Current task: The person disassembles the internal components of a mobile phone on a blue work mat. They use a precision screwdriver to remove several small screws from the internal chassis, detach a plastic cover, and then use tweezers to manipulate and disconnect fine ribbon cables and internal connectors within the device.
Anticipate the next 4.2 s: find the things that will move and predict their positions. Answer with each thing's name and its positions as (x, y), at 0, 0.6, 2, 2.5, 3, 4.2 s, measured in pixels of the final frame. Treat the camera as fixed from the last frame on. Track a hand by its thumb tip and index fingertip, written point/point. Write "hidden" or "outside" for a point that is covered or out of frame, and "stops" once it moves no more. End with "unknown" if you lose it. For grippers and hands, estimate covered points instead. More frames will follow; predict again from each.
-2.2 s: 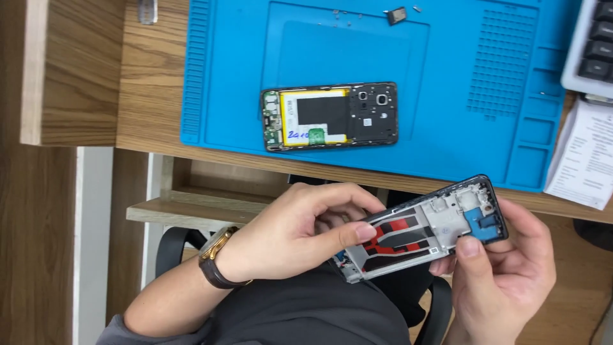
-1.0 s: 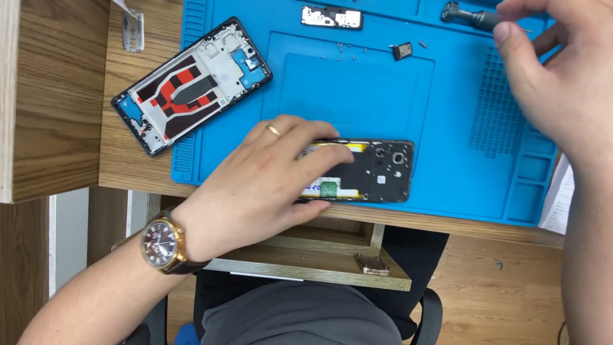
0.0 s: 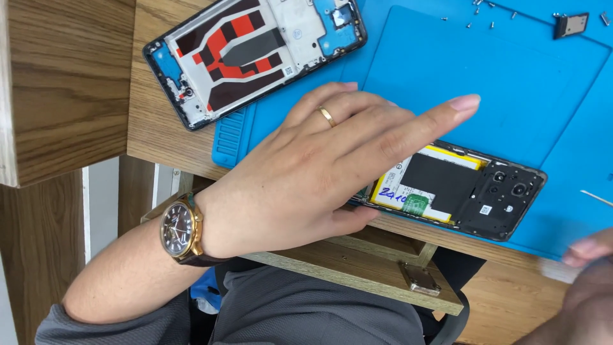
opened phone with yellow-edged battery: (441, 188) (456, 168) (459, 187) (455, 186) (466, 216) (441, 192)
gray precision screwdriver: hidden (565, 236) hidden hidden (507, 259) (498, 261)
left hand: (375, 203)/(454, 110) (397, 197)/(452, 97) (455, 239)/(458, 174) (457, 183)/(439, 197) (417, 172)/(419, 157) (441, 215)/(447, 203)

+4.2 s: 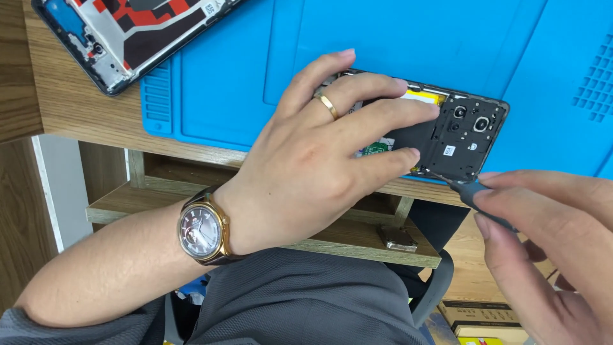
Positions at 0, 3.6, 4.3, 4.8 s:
opened phone with yellow-edged battery: (412, 127) (416, 197) (342, 179) (329, 154)
gray precision screwdriver: (484, 203) (589, 261) (510, 259) (501, 258)
left hand: (415, 155)/(420, 140) (431, 18)/outside (304, 216)/(303, 151) (311, 192)/(304, 121)
right hand: (483, 232)/(475, 192) (574, 261)/outside (518, 266)/(508, 233) (470, 245)/(487, 224)

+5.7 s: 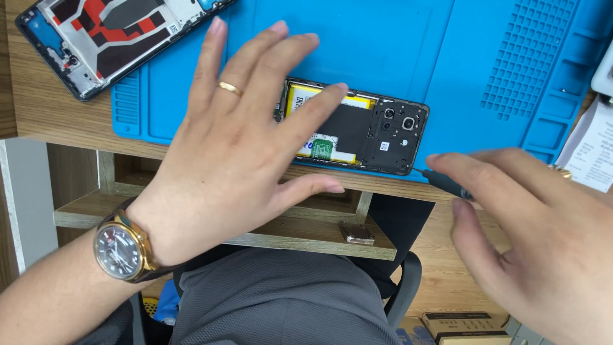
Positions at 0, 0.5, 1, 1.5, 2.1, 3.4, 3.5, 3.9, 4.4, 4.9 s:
opened phone with yellow-edged battery: (343, 127) (343, 127) (343, 127) (343, 127) (365, 154) (361, 158) (359, 159) (355, 160) (346, 158) (347, 158)
gray precision screwdriver: (452, 185) (456, 215) (452, 183) (438, 187) (453, 190) (452, 180) (450, 180) (430, 180) (412, 197) (430, 183)
left hand: (352, 189)/(344, 91) (383, 161)/(370, 171) (314, 133)/(312, 141) (349, 163)/(320, 166) (378, 169)/(379, 170) (378, 183)/(356, 181) (381, 178)/(355, 181) (364, 163)/(363, 167) (360, 163)/(351, 175) (360, 164)/(350, 176)
right hand: (458, 193)/(437, 154) (436, 225)/(449, 189) (425, 188)/(450, 178) (445, 195)/(432, 171) (441, 200)/(445, 184) (431, 191)/(443, 171) (423, 185)/(449, 176) (425, 194)/(420, 140) (422, 206)/(419, 182) (423, 199)/(425, 173)

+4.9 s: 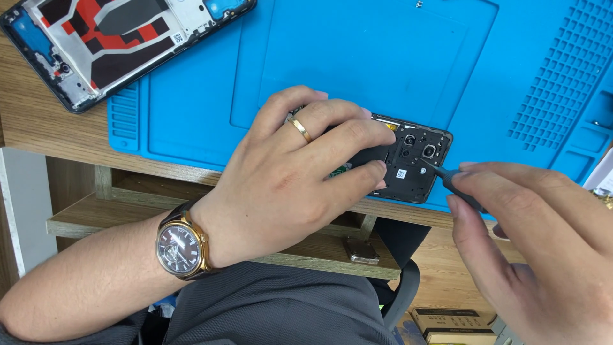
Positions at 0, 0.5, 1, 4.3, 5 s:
opened phone with yellow-edged battery: (367, 154) (367, 153) (365, 152) (358, 191) (358, 191)
gray precision screwdriver: (462, 190) (463, 192) (412, 205) hidden hidden
left hand: (383, 163)/(369, 176) (380, 162)/(371, 172) (382, 165)/(376, 177) (343, 96)/(326, 125) (376, 118)/(361, 134)
right hand: (452, 208)/(456, 178) (456, 216)/(459, 182) (470, 212)/(473, 166) unknown

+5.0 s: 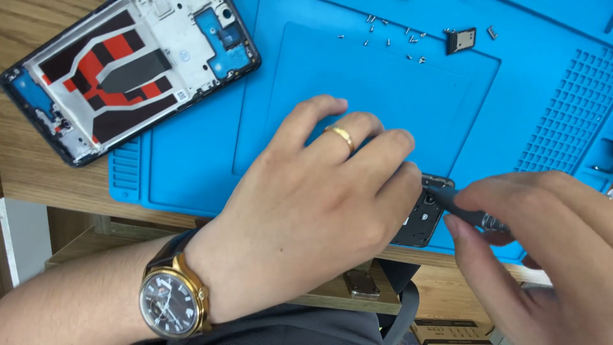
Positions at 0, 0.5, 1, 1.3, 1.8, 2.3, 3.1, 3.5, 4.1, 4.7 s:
gray precision screwdriver: hidden (532, 236) (509, 233) (518, 251) (540, 282) (580, 297) (566, 295) (544, 285) (528, 258) (455, 227)
left hand: (405, 168)/(387, 183) (402, 149)/(402, 160) (403, 102)/(405, 116) (421, 66)/(431, 97) (443, 184)/(448, 165) (458, 269)/(443, 230) (460, 83)/(452, 92) (346, 131)/(347, 58) (269, 239)/(243, 126) (270, 235)/(241, 135)

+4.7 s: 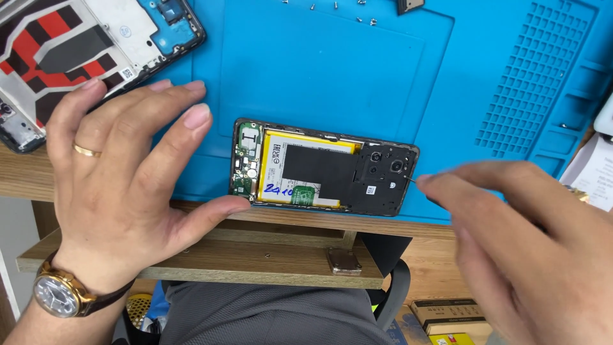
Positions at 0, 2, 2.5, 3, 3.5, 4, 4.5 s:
opened phone with yellow-edged battery: (324, 168) (324, 168) (324, 168) (324, 168) (302, 198) (319, 189) (330, 181)
gray precision screwdriver: (426, 187) (453, 194) (525, 152) (531, 211) (547, 116) stops
black plastic motherboard cover with foil flap: (384, 178) (384, 178) (384, 178) (384, 178) (384, 178) (400, 170) (407, 163)
right hand: (437, 215)/(426, 157) (424, 207)/(440, 179) (499, 178)/(531, 140) (508, 214)/(539, 202) (290, 236)/(344, 163) (379, 206)/(385, 205) (450, 209)/(453, 203)

